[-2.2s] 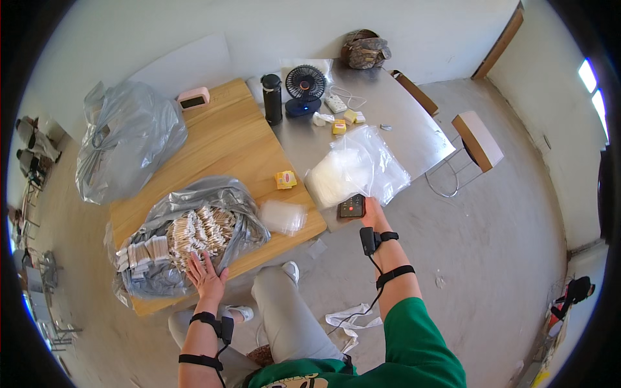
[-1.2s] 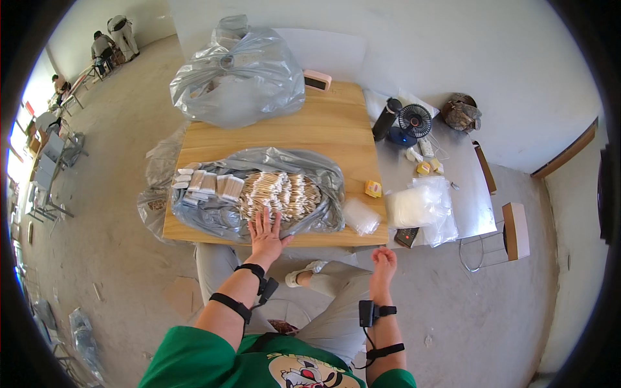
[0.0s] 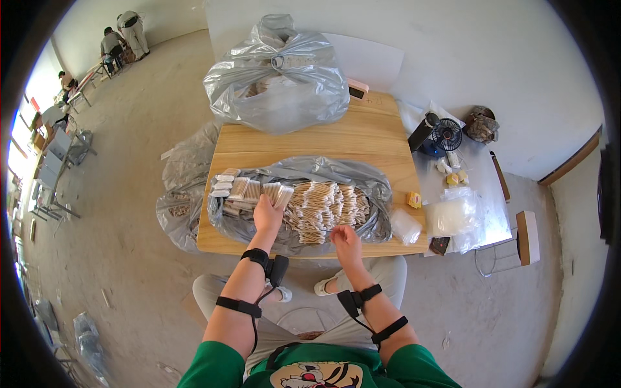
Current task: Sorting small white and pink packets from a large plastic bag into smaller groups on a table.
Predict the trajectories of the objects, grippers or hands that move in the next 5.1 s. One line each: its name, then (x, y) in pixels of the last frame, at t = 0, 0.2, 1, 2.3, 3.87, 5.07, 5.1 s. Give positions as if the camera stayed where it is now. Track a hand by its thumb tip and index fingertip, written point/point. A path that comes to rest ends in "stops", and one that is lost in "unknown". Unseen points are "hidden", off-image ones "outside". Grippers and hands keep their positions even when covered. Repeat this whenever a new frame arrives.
small clear swab packet: (282, 196) (297, 203) (315, 235) (319, 237) (308, 227) (297, 222) (298, 223)
bundle of cotton swabs: (282, 196) (297, 203) hidden hidden (309, 228) (298, 223) (299, 224)
left hand: (284, 206)/(270, 202) (295, 213)/(282, 211) (310, 232)/(310, 238) (319, 244)/(313, 246) (307, 229)/(301, 224) (275, 205)/(280, 210) (275, 206)/(280, 211)
right hand: (336, 233)/(334, 230) (325, 221)/(327, 216) (325, 235)/(331, 225) (326, 245)/(330, 234) (326, 226)/(326, 220) (308, 222)/(305, 222) (311, 221)/(307, 221)

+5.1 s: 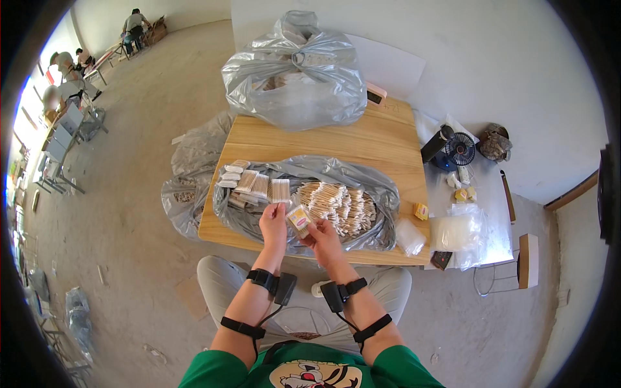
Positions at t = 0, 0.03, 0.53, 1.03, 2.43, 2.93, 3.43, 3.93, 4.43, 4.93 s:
small clear swab packet: (301, 221) (302, 222) (306, 228) (291, 222) (284, 221) (318, 228) (377, 239) (398, 234) hidden hidden
yellow paper label: (299, 219) (300, 220) (305, 229) (294, 220) (413, 212) (418, 210) (428, 210) hidden hidden hidden
left hand: (281, 202)/(285, 207) (280, 203)/(285, 208) (294, 213)/(289, 220) (274, 209)/(270, 218) (266, 209)/(268, 219) (301, 212)/(302, 221) (370, 225)/(368, 229) (281, 212)/(277, 210) (283, 224)/(275, 219) (284, 225)/(277, 217)
right hand: (312, 222)/(308, 222) (315, 221)/(311, 221) (320, 219)/(317, 224) (321, 207)/(324, 215) (415, 211)/(419, 213) (421, 209)/(426, 210) (391, 240)/(395, 234) (410, 239)/(422, 231) (394, 230)/(402, 218) (397, 225)/(403, 211)

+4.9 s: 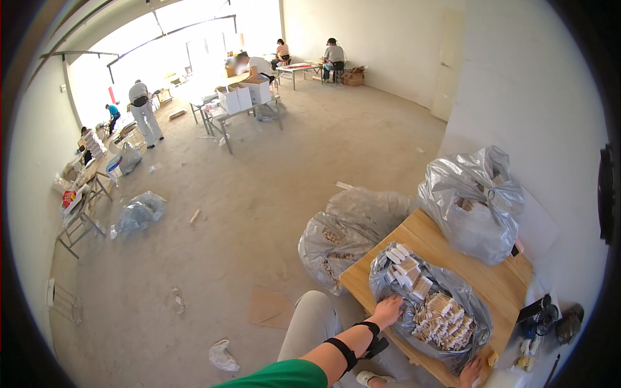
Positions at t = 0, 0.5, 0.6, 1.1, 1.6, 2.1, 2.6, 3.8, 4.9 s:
small clear swab packet: (422, 287) (422, 287) (428, 284) (431, 283) (426, 314) (436, 329) (436, 329) (434, 328) (438, 320)
bundle of cotton swabs: (422, 287) (422, 287) (428, 284) (431, 283) (426, 314) hidden hidden hidden hidden
left hand: (400, 312)/(400, 303) (399, 311)/(398, 301) (405, 313)/(404, 303) (404, 317)/(403, 307) (417, 304)/(412, 303) (438, 323)/(429, 330) (434, 324)/(433, 329) (428, 333)/(425, 331) (436, 317)/(434, 315)
right hand: (466, 361)/(478, 353) (429, 305)/(436, 296) (421, 297)/(430, 287) (425, 294)/(427, 284) (432, 314)/(436, 314) (440, 331)/(441, 332) (436, 337)/(437, 333) (438, 331)/(440, 329) (443, 318)/(442, 320)

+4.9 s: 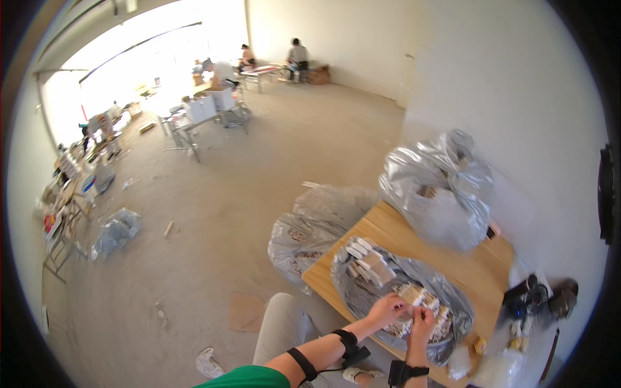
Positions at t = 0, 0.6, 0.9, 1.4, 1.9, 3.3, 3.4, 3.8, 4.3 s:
small clear swab packet: (409, 310) (398, 307) (394, 315) (377, 298) (365, 291) (353, 287) (358, 289) (392, 309) (435, 338)
bundle of cotton swabs: hidden (398, 308) (396, 316) (394, 306) (409, 289) hidden hidden hidden hidden
yellow paper label: hidden (400, 304) (396, 314) (384, 300) (368, 291) (445, 325) (471, 335) (477, 339) (485, 338)
left hand: (406, 308)/(405, 306) (393, 291)/(389, 296) (392, 298)/(383, 303) (372, 283)/(365, 290) (360, 274)/(353, 280) (346, 270)/(343, 280) (349, 272)/(347, 281) (384, 291)/(381, 297) (434, 318)/(429, 324)
right hand: (416, 308)/(415, 310) (412, 309)/(407, 309) (411, 310)/(408, 311) (408, 298)/(404, 305) (405, 286)/(409, 286) (445, 329)/(447, 325) (472, 338)/(471, 339) (481, 340)/(480, 344) (475, 339)/(476, 339)

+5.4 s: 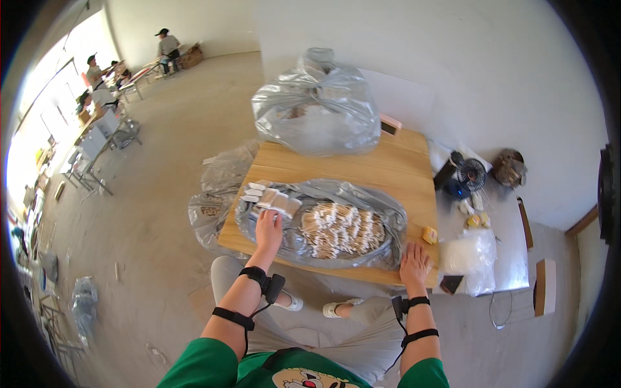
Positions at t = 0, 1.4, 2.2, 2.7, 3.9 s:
small clear swab packet: (289, 207) (336, 227) (339, 241) (344, 243) (336, 233)
left hand: (280, 218)/(276, 216) (316, 228)/(317, 220) (334, 237)/(332, 243) (340, 243)/(337, 246) (318, 229)/(320, 234)
right hand: (406, 256)/(413, 244) (334, 227)/(337, 219) (336, 243)/(337, 233) (342, 246)/(342, 238) (345, 242)/(346, 235)

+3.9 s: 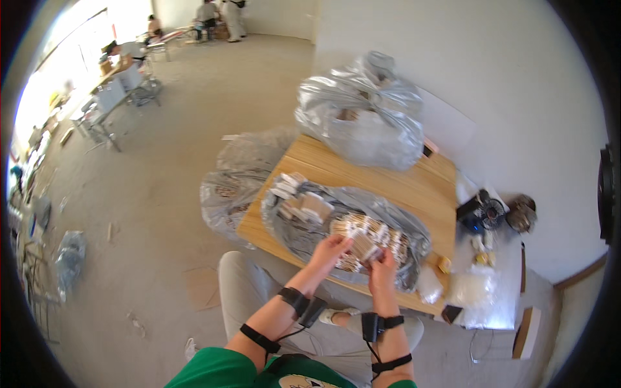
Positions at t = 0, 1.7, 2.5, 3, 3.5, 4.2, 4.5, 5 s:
left hand: (351, 241)/(351, 246) (353, 227)/(354, 228) (357, 233)/(350, 236) (344, 229)/(340, 237) (350, 233)/(344, 242) (352, 235)/(348, 237) stops
right hand: (371, 257)/(373, 251) (372, 228)/(370, 234) (366, 231)/(365, 236) (373, 241)/(367, 246) (376, 244)/(375, 247) (378, 239)/(374, 244) stops

